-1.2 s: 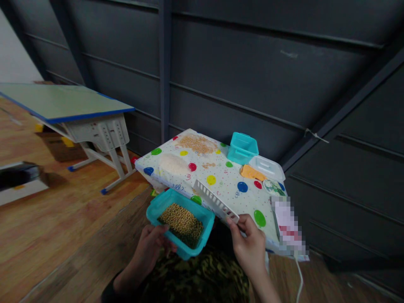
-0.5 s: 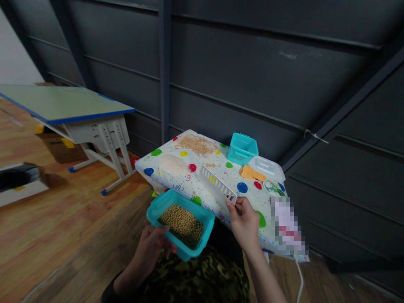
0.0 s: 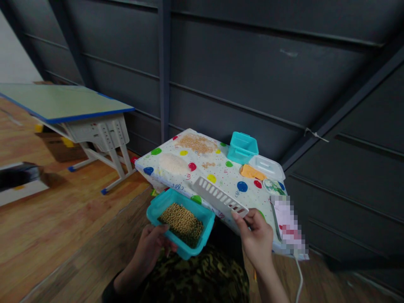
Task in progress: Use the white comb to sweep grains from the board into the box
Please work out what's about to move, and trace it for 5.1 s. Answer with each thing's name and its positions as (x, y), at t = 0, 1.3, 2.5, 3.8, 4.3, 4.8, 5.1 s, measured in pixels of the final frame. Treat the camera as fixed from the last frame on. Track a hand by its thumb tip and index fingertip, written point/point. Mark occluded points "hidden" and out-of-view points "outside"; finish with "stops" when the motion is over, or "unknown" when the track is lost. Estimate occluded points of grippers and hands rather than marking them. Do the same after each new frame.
white slotted plastic comb: (220, 199) (220, 163) (216, 166) (217, 167) (222, 167) (220, 169) (218, 170)
small cluster of soybeans: (208, 165) (208, 167) (204, 175) stops
right hand: (234, 209)/(240, 222) (228, 168)/(236, 172) (226, 169)/(235, 173) (229, 172)/(238, 175) (234, 170)/(242, 173) (231, 172)/(240, 175) (228, 176)/(236, 179)

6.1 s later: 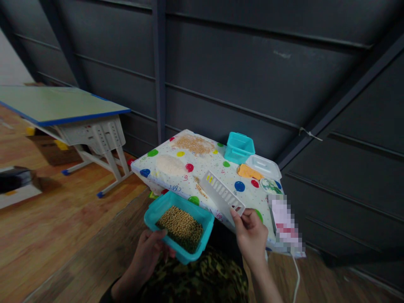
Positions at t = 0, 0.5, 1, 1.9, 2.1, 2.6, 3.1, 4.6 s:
white slotted plastic comb: (221, 195) (218, 207) (221, 198) (209, 184) (207, 191) (210, 210) (212, 194) (212, 152)
small cluster of soybeans: (201, 189) (201, 198) hidden hidden hidden hidden hidden hidden
left hand: (171, 231)/(165, 251) (171, 231)/(161, 252) (169, 229)/(160, 251) (167, 228)/(161, 250) (167, 228)/(159, 253) (166, 228)/(159, 250) (167, 228)/(159, 251) (162, 228)/(157, 250)
right hand: (232, 208)/(236, 218) (229, 223)/(230, 233) (230, 215)/(230, 224) (224, 194)/(223, 201) (224, 203)/(223, 209) (224, 218)/(223, 228) (225, 206)/(230, 220) (221, 156)/(226, 156)

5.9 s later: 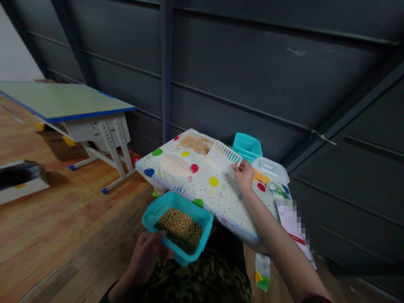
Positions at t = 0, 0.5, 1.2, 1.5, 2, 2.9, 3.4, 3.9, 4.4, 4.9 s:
white slotted plastic comb: (223, 157) (226, 157) (225, 157) (223, 155) (223, 153) (214, 150) (217, 150) (216, 152) (216, 152) (209, 150)
right hand: (233, 165)/(237, 166) (235, 164)/(239, 166) (233, 161)/(237, 163) (232, 160)/(236, 161) (232, 158)/(236, 160) (224, 154)/(228, 155) (226, 154)/(231, 156) (226, 157)/(231, 159) (225, 155)/(230, 158) (218, 153)/(223, 153)

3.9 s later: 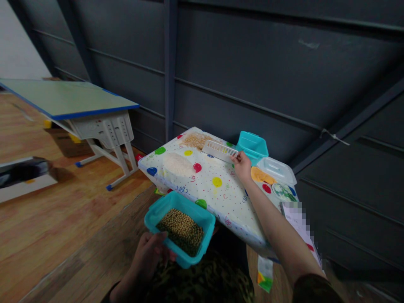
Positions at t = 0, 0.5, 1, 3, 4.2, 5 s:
white slotted plastic comb: (220, 151) (219, 151) (213, 149) (212, 150) (215, 155) (193, 160)
right hand: (230, 156)/(235, 159) (229, 155)/(234, 157) (222, 152)/(227, 152) (222, 152)/(229, 154) (226, 164)/(231, 167) (201, 171)/(201, 173)

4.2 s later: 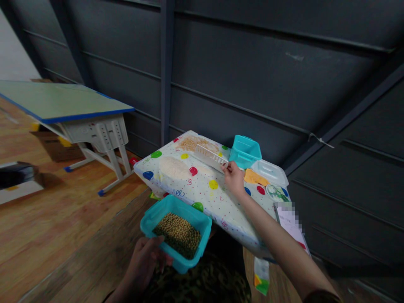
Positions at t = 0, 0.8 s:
white slotted plastic comb: (210, 158) (189, 163)
right hand: (222, 167)/(226, 170) (197, 174)/(197, 176)

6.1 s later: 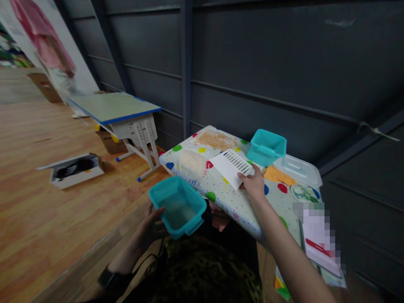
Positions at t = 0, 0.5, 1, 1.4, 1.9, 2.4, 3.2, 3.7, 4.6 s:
white slotted plastic comb: hidden (227, 175) (222, 178) (220, 181) (214, 182) (223, 179) (215, 170) (207, 165) (201, 164)
teal plastic box: (177, 206) (186, 203) (185, 204) (184, 204) (185, 203) (182, 202) (179, 198) stops
left hand: (168, 208)/(160, 199) (177, 201)/(169, 193) unknown

